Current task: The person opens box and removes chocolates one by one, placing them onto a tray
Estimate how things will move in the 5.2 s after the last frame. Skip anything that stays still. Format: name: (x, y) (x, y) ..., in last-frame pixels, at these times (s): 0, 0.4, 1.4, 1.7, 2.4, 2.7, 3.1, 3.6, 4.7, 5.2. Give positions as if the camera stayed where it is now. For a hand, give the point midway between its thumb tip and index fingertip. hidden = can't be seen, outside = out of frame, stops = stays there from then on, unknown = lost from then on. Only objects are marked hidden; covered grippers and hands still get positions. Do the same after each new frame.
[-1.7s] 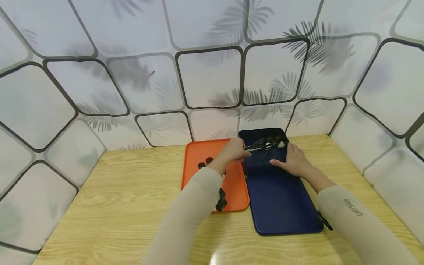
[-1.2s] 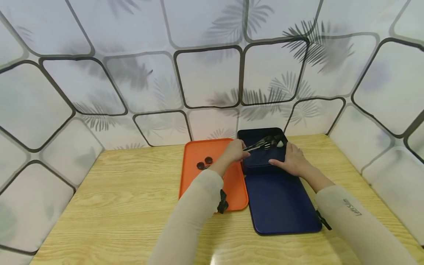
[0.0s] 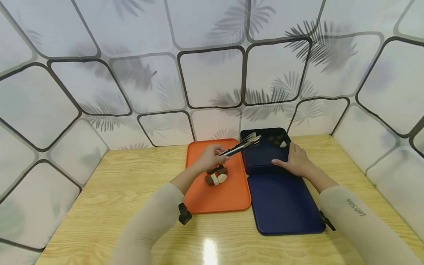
metal tongs: (239, 146) (225, 149) (203, 165) (205, 164) (213, 161) (216, 158) (223, 153) (235, 146) (260, 144) (265, 143)
oval white chocolate: (254, 139) (242, 138) (221, 158) (222, 159) stops
left hand: (228, 156) (213, 159) (192, 175) (194, 173) (205, 171) (207, 166) (214, 160) (226, 156) (253, 152) (257, 154)

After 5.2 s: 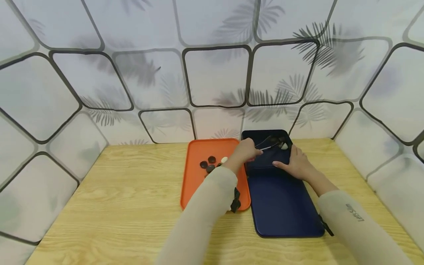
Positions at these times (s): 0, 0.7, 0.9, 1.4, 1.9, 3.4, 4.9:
metal tongs: (267, 145) (268, 147) (270, 147) (270, 147) (266, 146) (230, 144) (205, 155)
chunky dark chocolate: hidden hidden hidden (278, 144) (278, 142) (247, 134) (221, 155)
left hand: (258, 156) (261, 156) (263, 157) (262, 158) (259, 154) (221, 157) (195, 164)

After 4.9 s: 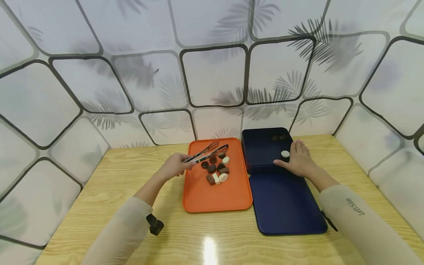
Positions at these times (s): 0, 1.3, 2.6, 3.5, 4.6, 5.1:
metal tongs: (205, 155) (246, 145) (272, 153) (268, 151) (250, 145) (230, 149)
round white chocolate: (285, 154) (285, 154) (285, 153) (280, 149) (264, 139) (244, 139)
left hand: (196, 164) (236, 156) (262, 158) (261, 157) (241, 156) (222, 160)

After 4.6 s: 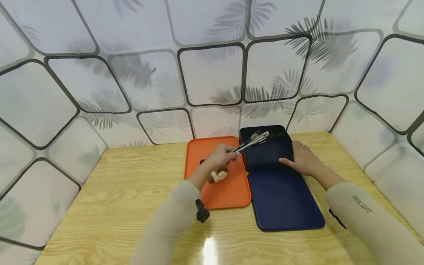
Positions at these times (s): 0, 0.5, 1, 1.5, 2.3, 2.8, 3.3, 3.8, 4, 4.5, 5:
metal tongs: (248, 144) (228, 147) (205, 152) (189, 159) (190, 158) (195, 154) (211, 157) (225, 149) (234, 148) (248, 143) (260, 140)
round white chocolate: (262, 137) (242, 137) (220, 141) (203, 149) (204, 154) stops
left hand: (239, 154) (220, 158) (199, 163) (183, 167) (182, 168) (186, 165) (200, 170) (219, 159) (226, 157) (240, 150) (252, 146)

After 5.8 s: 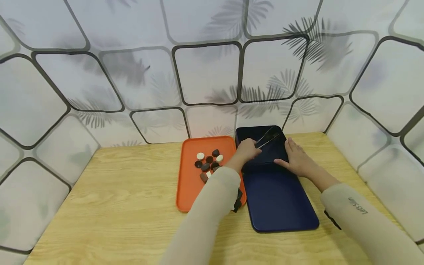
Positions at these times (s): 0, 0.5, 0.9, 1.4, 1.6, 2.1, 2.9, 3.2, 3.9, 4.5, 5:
metal tongs: (264, 140) (265, 144) (264, 143) (263, 145) (262, 145) (254, 143) (225, 145) (202, 151) (170, 179) (175, 189) (180, 185)
oval dark chocolate: hidden hidden hidden (275, 139) (275, 139) (270, 133) (243, 131) (221, 135) (192, 158) (194, 174) (195, 175)
left hand: (258, 146) (257, 147) (256, 149) (256, 151) (255, 150) (246, 149) (218, 158) (195, 162) (164, 189) (167, 198) (170, 198)

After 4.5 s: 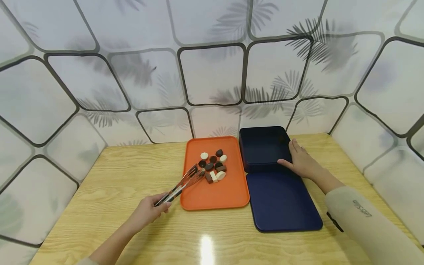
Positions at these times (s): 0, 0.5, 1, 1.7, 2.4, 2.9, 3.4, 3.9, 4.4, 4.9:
metal tongs: (179, 188) (184, 184) (192, 182) (212, 170) (237, 157) (255, 149) (267, 143) (273, 144) (272, 142) (271, 141)
left hand: (172, 196) (174, 196) (185, 193) (204, 180) (229, 166) (247, 155) (266, 154) (275, 155) (271, 155) (268, 153)

